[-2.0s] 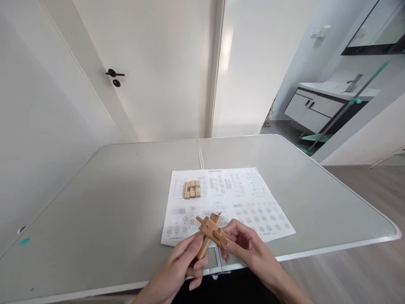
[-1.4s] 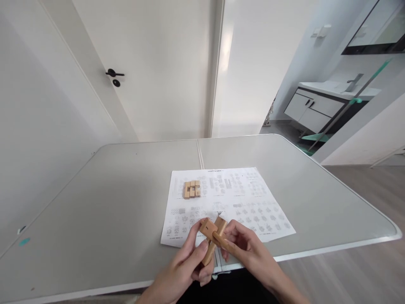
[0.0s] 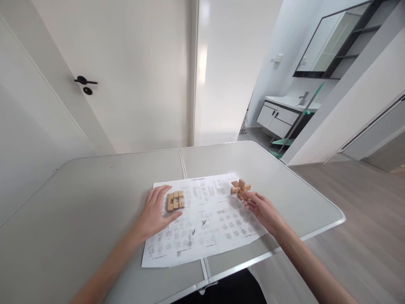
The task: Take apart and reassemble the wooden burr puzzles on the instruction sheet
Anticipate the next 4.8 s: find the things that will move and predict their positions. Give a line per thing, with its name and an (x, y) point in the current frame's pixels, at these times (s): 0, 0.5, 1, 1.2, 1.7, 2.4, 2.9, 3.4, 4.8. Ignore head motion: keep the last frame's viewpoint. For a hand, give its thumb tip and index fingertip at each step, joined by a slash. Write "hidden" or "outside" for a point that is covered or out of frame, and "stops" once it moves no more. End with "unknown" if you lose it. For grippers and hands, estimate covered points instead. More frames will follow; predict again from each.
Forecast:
dark wooden burr puzzle with flat slats: (240, 189) (233, 184) stops
light wooden burr puzzle with notched blocks: (175, 201) (174, 201) (177, 200) (179, 199) (212, 212) (215, 219) (212, 215) (208, 213) (208, 212)
left hand: (179, 210)/(173, 188) (179, 210)/(176, 189) (184, 208)/(181, 188) (185, 207)/(182, 187) (218, 226)/(217, 198) (213, 237)/(211, 212) (210, 222)/(205, 197) (210, 227)/(208, 200) (214, 229)/(207, 206)
right hand: (246, 191)/(244, 196) (241, 183)/(241, 189) (237, 211)/(236, 215) (236, 212)/(236, 218) (236, 212)/(235, 217) (223, 236)/(222, 222) (227, 220)/(227, 220) (217, 210)/(214, 204) (214, 205)/(213, 208)

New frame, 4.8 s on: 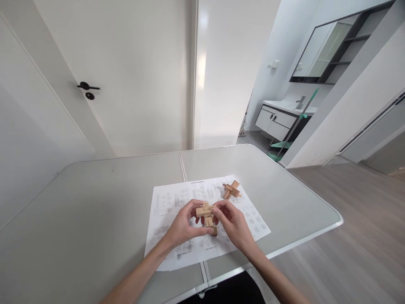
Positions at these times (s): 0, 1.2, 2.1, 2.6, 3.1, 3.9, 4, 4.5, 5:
light wooden burr puzzle with notched blocks: (208, 215) (208, 214) (209, 215) (224, 209) (240, 203) stops
left hand: (213, 232)/(207, 209) (211, 229)/(208, 206) (215, 234)/(212, 204) (209, 217)/(206, 196) (189, 196)/(190, 196) (159, 190)/(158, 193) stops
right hand: (214, 208)/(213, 211) (219, 217)/(215, 215) (216, 213)/(223, 227) (229, 208)/(232, 224) (234, 214)/(237, 226) (231, 222)/(232, 231) stops

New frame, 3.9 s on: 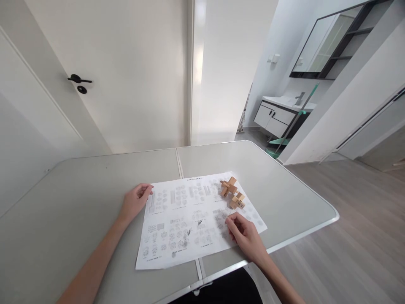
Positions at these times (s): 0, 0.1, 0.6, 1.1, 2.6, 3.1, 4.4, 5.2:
dark wooden burr puzzle with flat slats: (228, 187) (228, 187) (228, 187) (228, 187) (228, 187) (228, 187) (229, 186) (198, 203)
left hand: (153, 187)/(152, 190) (153, 187)/(152, 190) (153, 188)/(153, 190) (153, 188)/(154, 191) (153, 189)/(154, 191) (154, 189)/(154, 190) (154, 189)/(154, 191) (176, 198)/(182, 199)
right hand: (227, 219)/(228, 228) (227, 218)/(228, 228) (227, 218)/(228, 227) (227, 218)/(228, 227) (227, 218)/(228, 227) (227, 218)/(228, 227) (235, 187)/(239, 186) (207, 199)/(210, 202)

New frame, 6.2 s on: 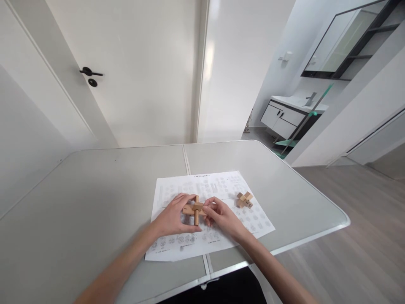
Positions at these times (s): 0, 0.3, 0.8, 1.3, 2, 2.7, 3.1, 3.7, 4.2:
left hand: (201, 232)/(200, 199) (201, 232)/(200, 200) (201, 236)/(200, 201) (199, 231)/(197, 197) (197, 225)/(195, 194) (199, 234)/(198, 201) (201, 238)/(200, 199) (186, 206)/(205, 203) (184, 205)/(197, 200)
right hand: (204, 206)/(206, 209) (204, 206)/(206, 210) (204, 205)/(206, 207) (211, 201)/(208, 204) (207, 200)/(205, 202) (206, 206)/(201, 206) (206, 200)/(203, 202) (203, 201)/(199, 202) (204, 191)/(203, 195)

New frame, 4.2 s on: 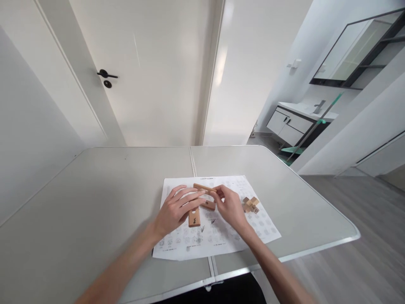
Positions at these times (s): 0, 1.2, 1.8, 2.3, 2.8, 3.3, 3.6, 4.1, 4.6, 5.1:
dark wooden burr puzzle with flat slats: (200, 204) (201, 209) (184, 192) (178, 187) (174, 186) stops
light wooden burr puzzle with notched blocks: (251, 205) (251, 205) (251, 205) (251, 205) (251, 203) (250, 200) (241, 197) (209, 202) stops
left hand: (192, 203)/(206, 199) (203, 221)/(207, 201) (191, 198)/(185, 187) (187, 194)/(184, 183) (196, 206)/(201, 201) (201, 210)/(206, 208) (205, 211)/(209, 211) (207, 208)/(210, 198) (210, 214)/(209, 198) (211, 212)/(208, 198)
right hand: (212, 191)/(211, 195) (212, 201)/(205, 197) (225, 217)/(220, 210) (225, 216)/(222, 212) (254, 210)/(254, 208) (251, 208)/(251, 204) (248, 206)/(245, 200) (217, 213)/(213, 204) (214, 208)/(213, 208) (216, 210)/(211, 205)

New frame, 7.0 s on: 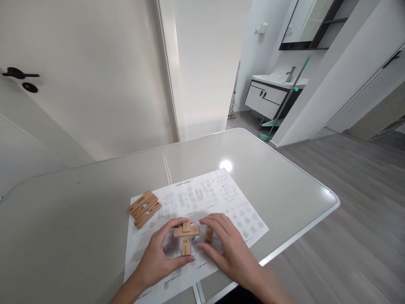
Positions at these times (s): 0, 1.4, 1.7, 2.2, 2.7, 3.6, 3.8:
light wooden burr puzzle with notched blocks: (188, 236) (211, 230) (215, 229) (196, 223) (161, 231) (151, 230) (151, 230)
left hand: (194, 255)/(189, 223) (214, 248)/(218, 214) (225, 251)/(228, 214) (206, 236)/(205, 213) (166, 243)/(171, 219) (138, 217)/(140, 206) (125, 209)/(126, 205)
right hand: (203, 243)/(199, 223) (223, 218)/(221, 223) (229, 217)/(222, 216) (231, 220)/(225, 216) (229, 224)/(225, 220) (228, 227)/(225, 221) (227, 228)/(225, 222)

